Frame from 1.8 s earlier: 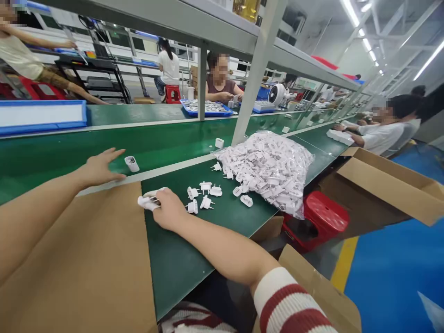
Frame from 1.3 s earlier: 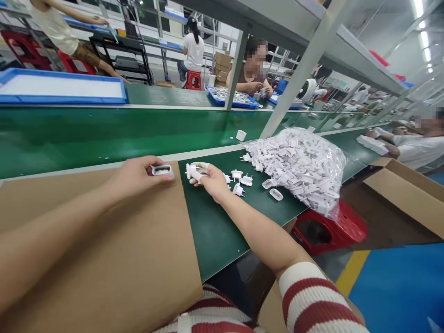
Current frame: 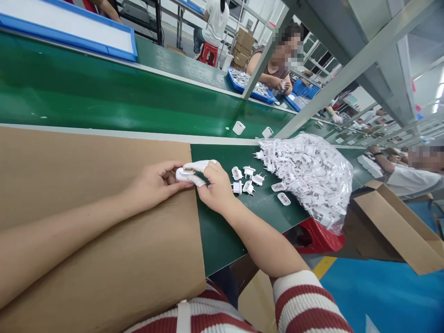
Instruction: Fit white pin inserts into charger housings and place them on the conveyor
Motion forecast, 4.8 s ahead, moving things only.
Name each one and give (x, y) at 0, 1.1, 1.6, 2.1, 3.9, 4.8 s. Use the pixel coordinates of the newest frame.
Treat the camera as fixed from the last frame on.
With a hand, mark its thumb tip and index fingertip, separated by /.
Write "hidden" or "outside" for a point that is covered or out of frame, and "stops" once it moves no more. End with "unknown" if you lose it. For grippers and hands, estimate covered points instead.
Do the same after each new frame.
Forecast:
white charger housing: (184, 178) hidden hidden (144, 111) (144, 111) hidden
white charger housing: (239, 128) (239, 128) (226, 132) (192, 143) hidden hidden
white pin insert: hidden (228, 162) (203, 163) (210, 155) (187, 168) hidden
right hand: (197, 176)/(182, 171) (227, 167)/(222, 154) (201, 169)/(202, 167) (210, 164)/(209, 154) (200, 176)/(187, 167) (244, 168)/(236, 158)

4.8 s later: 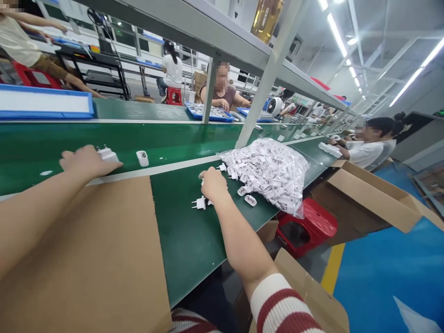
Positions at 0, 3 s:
right hand: (207, 186)/(199, 179) (185, 180)/(191, 170)

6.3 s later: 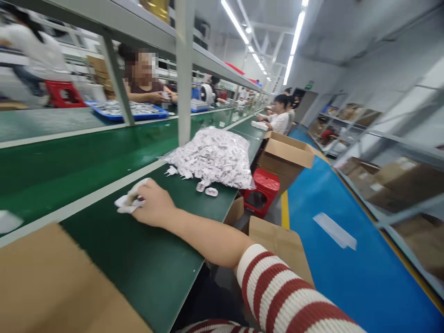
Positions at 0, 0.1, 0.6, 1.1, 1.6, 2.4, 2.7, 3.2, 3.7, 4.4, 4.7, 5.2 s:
white charger housing: (8, 222) (8, 222) outside (22, 300) (57, 290) (65, 297) (63, 307) (76, 298) (72, 301) (65, 299) (70, 290) (68, 292)
white pin insert: (126, 203) (127, 209) (113, 231) (62, 261) outside outside outside outside outside outside outside outside
right hand: (126, 211)/(130, 204) (122, 216)/(129, 209) (119, 226)/(125, 214) (106, 234)/(112, 222) (93, 259)/(86, 251) (88, 260)/(77, 254) (91, 254)/(85, 245) (94, 249)/(91, 240) (91, 253)/(89, 243) (97, 250)/(87, 244) (93, 259)/(68, 261) (91, 267)/(67, 276)

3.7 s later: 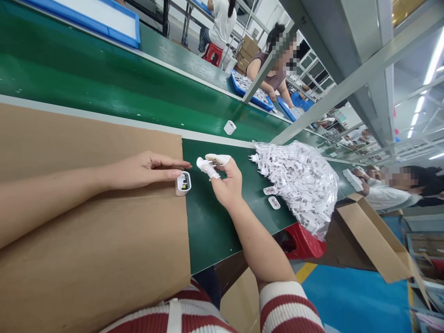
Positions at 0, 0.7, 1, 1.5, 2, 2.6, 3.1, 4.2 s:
white charger housing: (183, 183) (184, 179) (187, 177) (187, 177) (187, 178) (189, 176) (120, 90) (57, 75)
white pin insert: (202, 164) (200, 165) (192, 169) (186, 173) (185, 174) (197, 172) (123, 78) (46, 57)
white charger housing: (230, 128) (230, 128) (230, 128) (230, 128) (230, 128) (230, 128) (230, 128) (184, 169)
white pin insert: hidden hidden hidden hidden hidden hidden (222, 157) (185, 196)
left hand: (182, 175)/(190, 167) (181, 188)/(191, 171) (189, 183)/(185, 173) (190, 183)/(185, 176) (191, 183)/(188, 174) (191, 174)/(182, 172) (140, 89)/(109, 70) (189, 176)/(186, 169)
right hand: (205, 166)/(205, 158) (206, 166)/(203, 157) (202, 170)/(195, 159) (194, 172)/(182, 165) (196, 173)/(182, 164) (197, 167)/(193, 153) (221, 159)/(218, 150) (176, 209)/(178, 196)

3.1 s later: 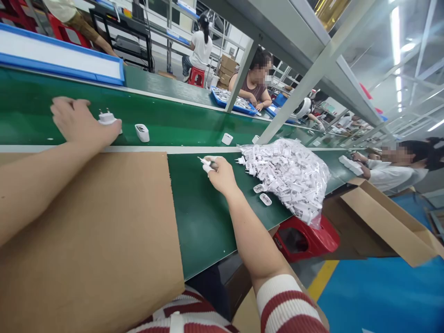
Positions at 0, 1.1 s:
white charger housing: (110, 125) (52, 126)
white pin insert: (106, 117) (43, 115)
white charger housing: (142, 132) (169, 182)
white pin insert: (207, 166) (172, 206)
left hand: (126, 122)/(99, 111) (174, 188)/(174, 182)
right hand: (206, 168)/(202, 160) (164, 220)/(166, 207)

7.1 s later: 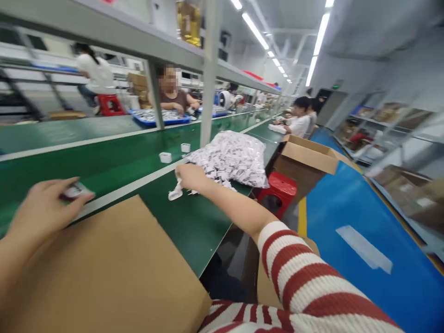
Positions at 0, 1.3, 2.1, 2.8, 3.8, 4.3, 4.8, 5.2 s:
white charger housing: hidden (75, 248) (72, 251) (85, 248) outside stops
white pin insert: (176, 191) (81, 236) (65, 247) (78, 245) outside stops
white charger housing: (165, 157) (165, 157) (165, 157) (165, 157) (45, 207) (97, 244) (115, 241) (115, 242)
white pin insert: hidden hidden hidden hidden (140, 211) (127, 232) (111, 230) (103, 243)
right hand: (182, 183)/(177, 180) (120, 225)/(124, 214) (119, 226)/(110, 225) (126, 228)/(106, 232) (129, 217)/(137, 205) (125, 236)/(122, 228) (113, 233)/(110, 223) (117, 236)/(98, 241)

